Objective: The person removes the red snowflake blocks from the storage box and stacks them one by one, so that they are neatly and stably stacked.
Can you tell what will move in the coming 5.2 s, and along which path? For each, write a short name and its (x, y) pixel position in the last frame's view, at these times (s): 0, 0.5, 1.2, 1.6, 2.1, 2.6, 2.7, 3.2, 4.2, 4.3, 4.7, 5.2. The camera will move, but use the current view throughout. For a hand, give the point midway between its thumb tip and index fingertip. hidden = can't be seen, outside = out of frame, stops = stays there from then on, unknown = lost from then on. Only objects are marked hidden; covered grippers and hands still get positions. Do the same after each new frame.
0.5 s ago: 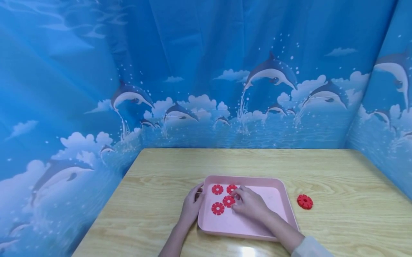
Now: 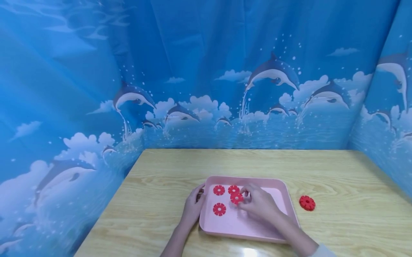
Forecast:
red snowflake block: (236, 198) (254, 195) (284, 189) (302, 188) (312, 192) (309, 197) (308, 198) stops
right hand: (240, 200) (257, 198) (289, 192) (307, 190) (316, 195) (313, 199) (313, 200) stops

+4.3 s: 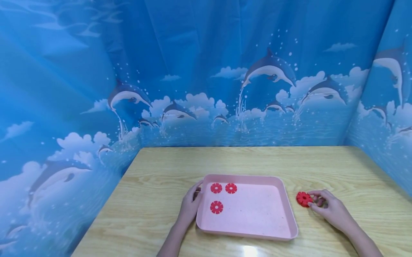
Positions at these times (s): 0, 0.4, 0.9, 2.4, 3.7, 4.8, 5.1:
red snowflake block: (230, 188) (230, 188) (230, 188) (230, 188) (233, 189) (255, 188) (267, 186)
right hand: (309, 199) (309, 199) (308, 199) (237, 190) (235, 191) (258, 190) (271, 189)

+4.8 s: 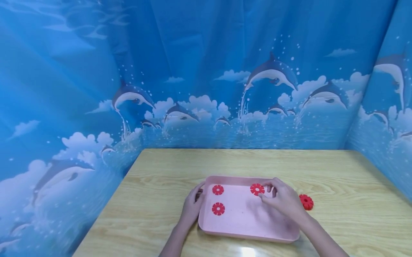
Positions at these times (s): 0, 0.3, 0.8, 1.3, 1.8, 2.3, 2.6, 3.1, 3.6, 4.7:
red snowflake block: (257, 189) (269, 188) (289, 187) (304, 189) (310, 195) (308, 198) stops
right hand: (261, 192) (273, 190) (293, 190) (307, 192) (313, 197) (312, 200) stops

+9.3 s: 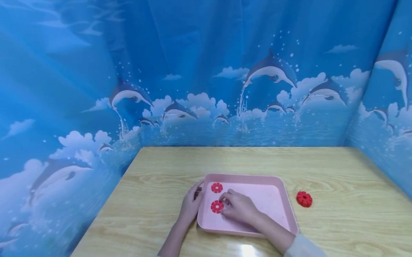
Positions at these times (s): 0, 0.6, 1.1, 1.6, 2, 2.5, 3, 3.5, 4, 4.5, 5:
red snowflake block: (217, 206) (222, 206) (236, 199) (253, 195) (272, 192) (290, 191) (301, 191) (306, 194) (305, 195) stops
right hand: (221, 207) (225, 206) (240, 201) (257, 197) (277, 195) (295, 193) (306, 194) (311, 196) stops

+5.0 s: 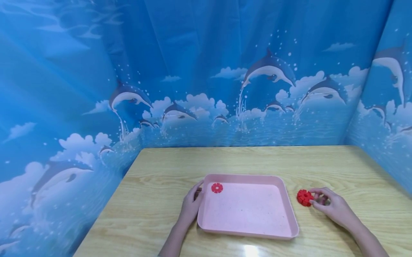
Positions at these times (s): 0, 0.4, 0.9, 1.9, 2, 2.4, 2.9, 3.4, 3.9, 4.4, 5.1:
right hand: (310, 197) (310, 197) (310, 197) (309, 196) (310, 195) (307, 188) (257, 187) (226, 189) (220, 189) stops

